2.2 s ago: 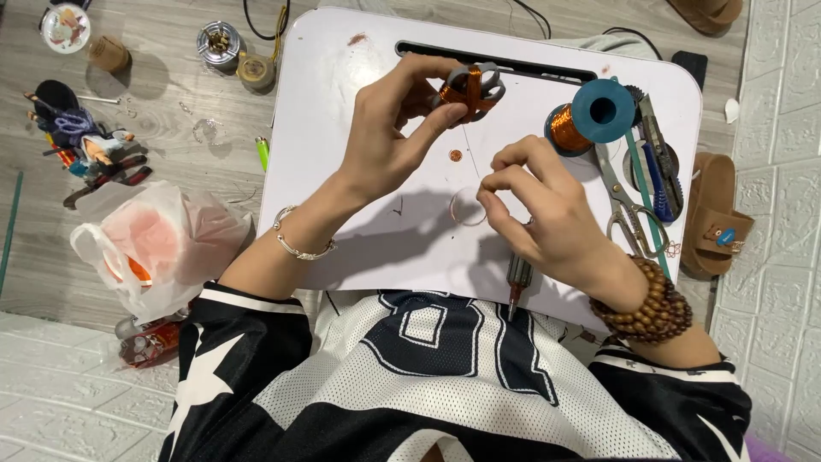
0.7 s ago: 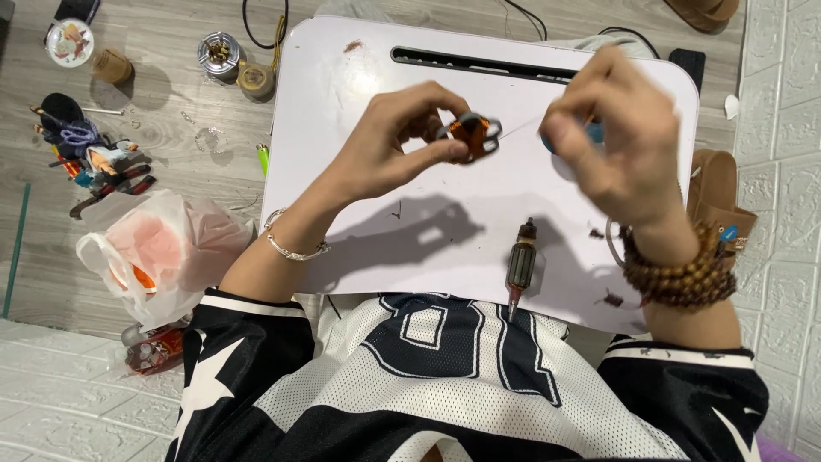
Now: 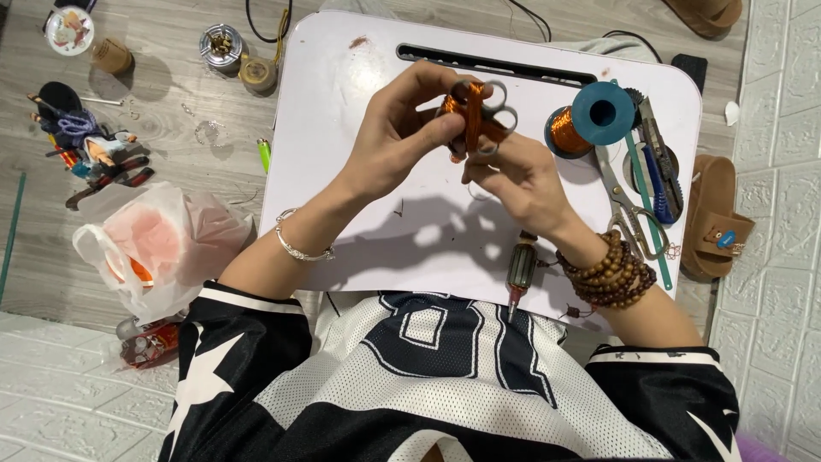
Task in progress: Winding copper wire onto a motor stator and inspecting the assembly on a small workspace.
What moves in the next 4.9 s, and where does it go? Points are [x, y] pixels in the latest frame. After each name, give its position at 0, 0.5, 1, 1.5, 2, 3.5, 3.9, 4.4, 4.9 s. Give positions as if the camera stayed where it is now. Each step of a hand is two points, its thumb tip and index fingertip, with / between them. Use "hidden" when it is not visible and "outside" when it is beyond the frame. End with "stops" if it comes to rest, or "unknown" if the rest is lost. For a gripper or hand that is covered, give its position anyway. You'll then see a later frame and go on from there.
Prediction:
grey ring stator wound with copper wire: [476, 114] [473, 110] [465, 102] [473, 110] [483, 118] [503, 139] [496, 130] [493, 124] [482, 119]
thin copper wire strand: [475, 189] [470, 191] [479, 177] [478, 185] [486, 192] [482, 194] [483, 184] [484, 186] [495, 173]
left hand: [457, 117]/[463, 93] [461, 116]/[454, 93] [443, 106]/[443, 84] [451, 114]/[451, 90] [463, 124]/[458, 97] [496, 159]/[486, 127] [486, 148]/[472, 121] [482, 142]/[465, 122] [477, 146]/[448, 127]
right hand: [476, 171]/[463, 171] [468, 187]/[460, 193] [488, 172]/[472, 160] [492, 178]/[472, 168] [500, 183]/[495, 181] [492, 183]/[496, 187] [491, 188]/[493, 184] [490, 185]/[486, 170] [500, 184]/[495, 180]

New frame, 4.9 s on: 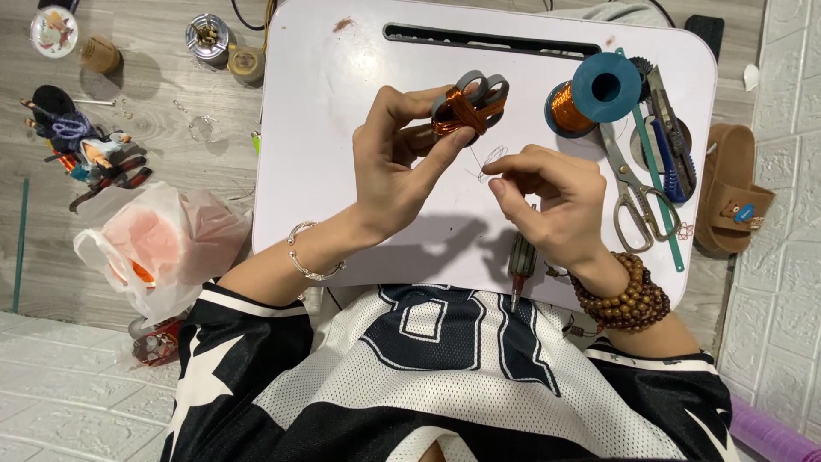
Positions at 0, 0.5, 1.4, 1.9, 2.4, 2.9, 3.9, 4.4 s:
grey ring stator wound with copper wire: [470, 107] [481, 120] [480, 133] [476, 133] [479, 138] [480, 142] [476, 130] [479, 137]
thin copper wire strand: [488, 163] [485, 168] [516, 146] [520, 143] [518, 143] [521, 152] [520, 147] hidden
left hand: [465, 136]/[433, 117] [478, 153]/[453, 127] [499, 159]/[504, 149] [490, 150]/[490, 147] [488, 140]/[497, 153] [491, 146]/[495, 156] [494, 157]/[499, 141] [484, 145]/[491, 150]
right hand: [493, 175]/[489, 170] [489, 176]/[485, 178] [507, 154]/[501, 164] [517, 158]/[509, 152] [534, 156]/[524, 141] [547, 146]/[542, 143] [573, 136]/[565, 140] [530, 150]/[523, 128]

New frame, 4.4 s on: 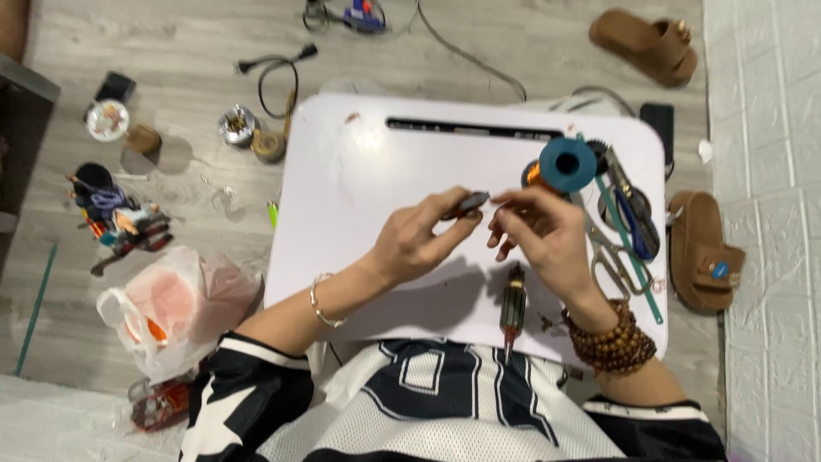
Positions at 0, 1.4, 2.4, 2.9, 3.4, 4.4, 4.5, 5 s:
grey ring stator wound with copper wire: [463, 205] [461, 208] [449, 205] [439, 218] [441, 229] stops
thin copper wire strand: hidden [493, 222] [493, 225] [484, 224] [500, 230] [504, 243] [503, 243] [486, 227]
left hand: [467, 211]/[474, 215] [465, 209]/[476, 214] [473, 216]/[447, 184] [472, 216]/[453, 204] [470, 229]/[459, 219] [475, 236]/[463, 219] [475, 238]/[464, 221] [477, 246]/[465, 222]
right hand: [504, 215]/[498, 198] [503, 220]/[506, 209] [507, 223]/[509, 213] [495, 226]/[497, 217] [510, 222]/[487, 220] [495, 243]/[481, 227] [496, 242]/[483, 231] [493, 239]/[488, 239]

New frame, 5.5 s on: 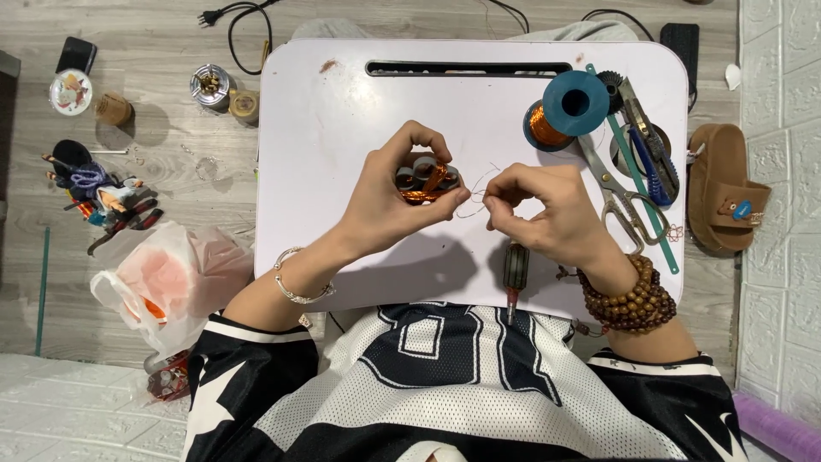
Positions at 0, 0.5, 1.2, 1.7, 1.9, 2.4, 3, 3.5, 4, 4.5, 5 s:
grey ring stator wound with copper wire: [426, 180] [420, 169] [415, 166] [411, 159] [418, 164] [427, 164] [423, 138] [432, 139] [417, 126] [433, 136] [438, 192]
thin copper wire strand: [477, 194] [478, 186] [467, 190] [466, 178] [476, 173] [485, 169] [442, 189] [438, 202] [462, 172] [444, 176] [472, 179]
left hand: [461, 191]/[444, 161] [460, 178]/[439, 148] [455, 177]/[433, 147] [453, 169]/[442, 143] [437, 148]/[453, 149] [454, 165]/[459, 145] [444, 151]/[433, 106] [445, 148]/[436, 110] [421, 128]/[415, 98] [446, 145]/[433, 109] [458, 199]/[460, 170]
right hand: [484, 199]/[485, 203] [496, 199]/[487, 196] [484, 193]/[475, 194] [480, 184]/[475, 192] [494, 177]/[490, 183] [501, 175]/[495, 181] [456, 204]/[446, 205] [444, 196]/[441, 181] [491, 152]/[481, 147] [445, 178]/[445, 178] [474, 171]/[481, 174]

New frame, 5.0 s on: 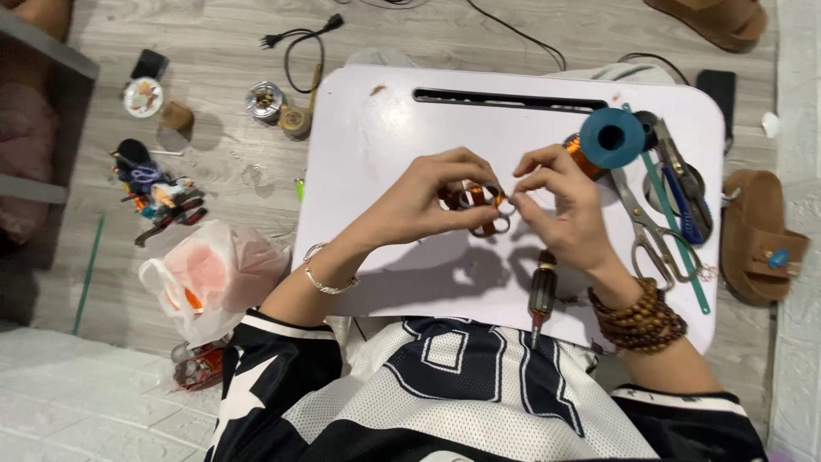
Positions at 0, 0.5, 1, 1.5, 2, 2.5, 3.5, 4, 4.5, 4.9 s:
grey ring stator wound with copper wire: [477, 208] [475, 184] [475, 162] [478, 162] [491, 180] [493, 197] [486, 221] [483, 234] [478, 246] [467, 225]
thin copper wire strand: [508, 200] [515, 183] [523, 163] [527, 165] [540, 168] [527, 180] [520, 212] [527, 244] [527, 236] [541, 186]
left hand: [497, 216]/[500, 190] [487, 186]/[498, 168] [493, 168]/[506, 151] [491, 167]/[506, 158] [502, 179]/[513, 163] [513, 202]/[521, 178] [505, 219]/[518, 215] [506, 236]/[514, 237] [506, 253]/[508, 256] [493, 224]/[498, 230]
right hand: [511, 193]/[517, 196] [513, 205]/[498, 185] [521, 194]/[534, 142] [535, 187]/[536, 174] [534, 183]/[526, 182] [523, 176]/[524, 175] [543, 211]/[521, 194] [553, 247]/[543, 233] [546, 222]/[548, 223] [600, 143]/[595, 149]

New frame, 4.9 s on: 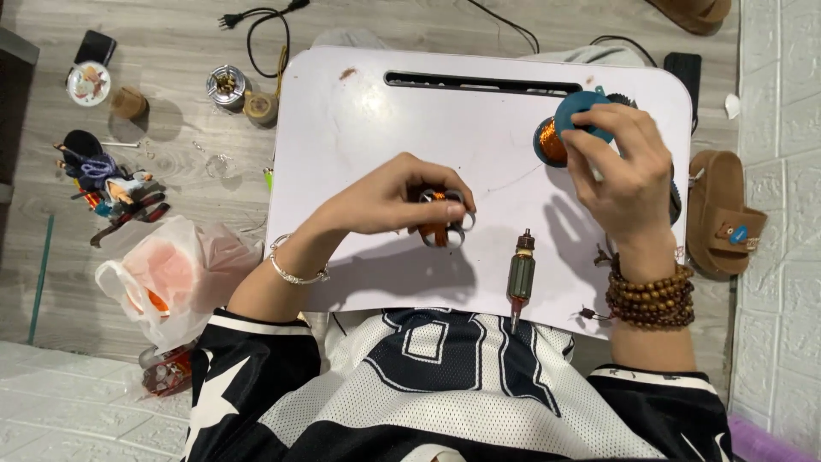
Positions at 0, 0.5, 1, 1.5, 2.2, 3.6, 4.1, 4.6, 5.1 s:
grey ring stator wound with copper wire: [441, 217] [448, 207] [461, 203] [458, 195] [449, 137] [462, 155] [470, 170] [479, 173] [476, 177]
thin copper wire strand: [516, 173] [520, 174] [524, 175] [529, 175] [458, 192] [474, 185] hidden hidden hidden
left hand: [467, 215]/[473, 221] [474, 212]/[482, 202] [482, 209]/[485, 193] [483, 200]/[483, 195] [429, 119]/[452, 105] [453, 147]/[465, 130] [454, 147]/[471, 134] [488, 193]/[485, 138] [491, 201]/[495, 150]
right hand: [573, 129]/[568, 135] [503, 198]/[490, 196] [495, 185]/[491, 182] [617, 152]/[610, 154] [479, 216]/[473, 219] [480, 197]/[468, 200] [478, 191]/[466, 200] [487, 195]/[480, 211] [482, 192]/[473, 206]

